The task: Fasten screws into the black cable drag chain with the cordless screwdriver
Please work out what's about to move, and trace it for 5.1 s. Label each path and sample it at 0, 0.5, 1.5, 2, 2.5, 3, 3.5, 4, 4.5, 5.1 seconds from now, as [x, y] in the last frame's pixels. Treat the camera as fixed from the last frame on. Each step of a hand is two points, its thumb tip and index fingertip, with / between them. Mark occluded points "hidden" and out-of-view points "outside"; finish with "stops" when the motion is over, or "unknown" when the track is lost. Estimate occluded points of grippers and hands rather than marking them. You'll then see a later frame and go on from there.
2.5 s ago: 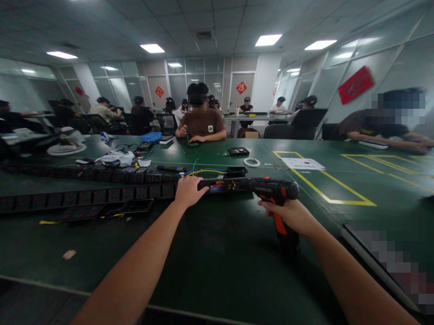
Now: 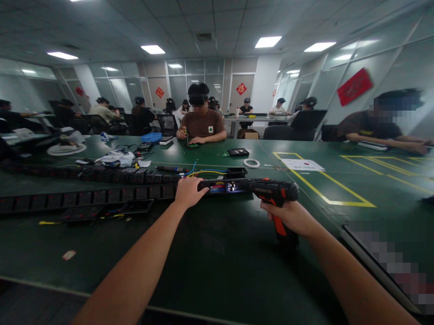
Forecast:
right hand: [262, 205]/[265, 207] [262, 205]/[265, 207] [262, 206]/[259, 200] [261, 207]/[262, 207] [261, 206]/[265, 209] [261, 206]/[266, 209] [262, 205]/[265, 208] [261, 206]/[261, 205] [261, 208]/[258, 202] [261, 207]/[262, 208]

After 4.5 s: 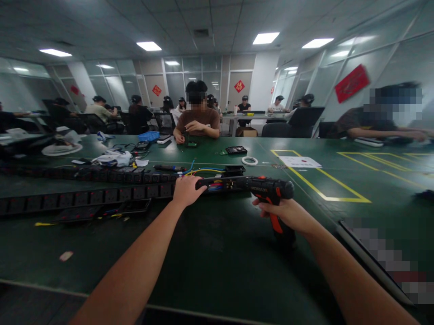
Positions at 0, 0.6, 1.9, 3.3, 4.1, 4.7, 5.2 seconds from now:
right hand: [259, 205]/[256, 199] [258, 204]/[259, 205] [258, 204]/[261, 207] [257, 205]/[258, 204] [257, 205]/[260, 206] [258, 204]/[261, 207] [257, 204]/[257, 204]

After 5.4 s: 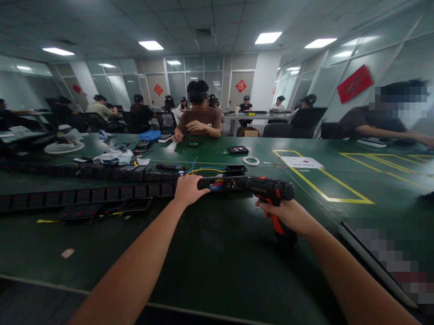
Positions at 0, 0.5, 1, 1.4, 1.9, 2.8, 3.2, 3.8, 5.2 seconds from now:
right hand: [259, 205]/[258, 205] [259, 204]/[260, 205] [259, 204]/[261, 206] [259, 205]/[262, 207] [259, 204]/[262, 207] [259, 205]/[257, 203] [259, 207]/[255, 197] [262, 208]/[256, 198] [260, 207]/[261, 207]

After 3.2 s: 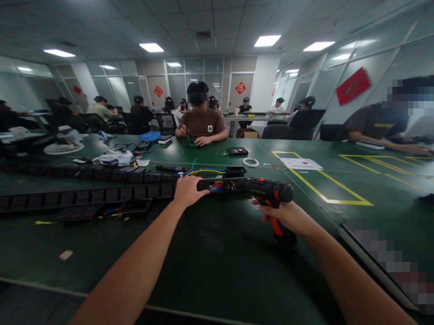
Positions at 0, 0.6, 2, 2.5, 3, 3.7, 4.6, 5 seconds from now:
right hand: [259, 208]/[255, 198] [262, 209]/[256, 199] [260, 208]/[261, 209] [260, 209]/[259, 207] [260, 209]/[256, 202] [259, 208]/[259, 207] stops

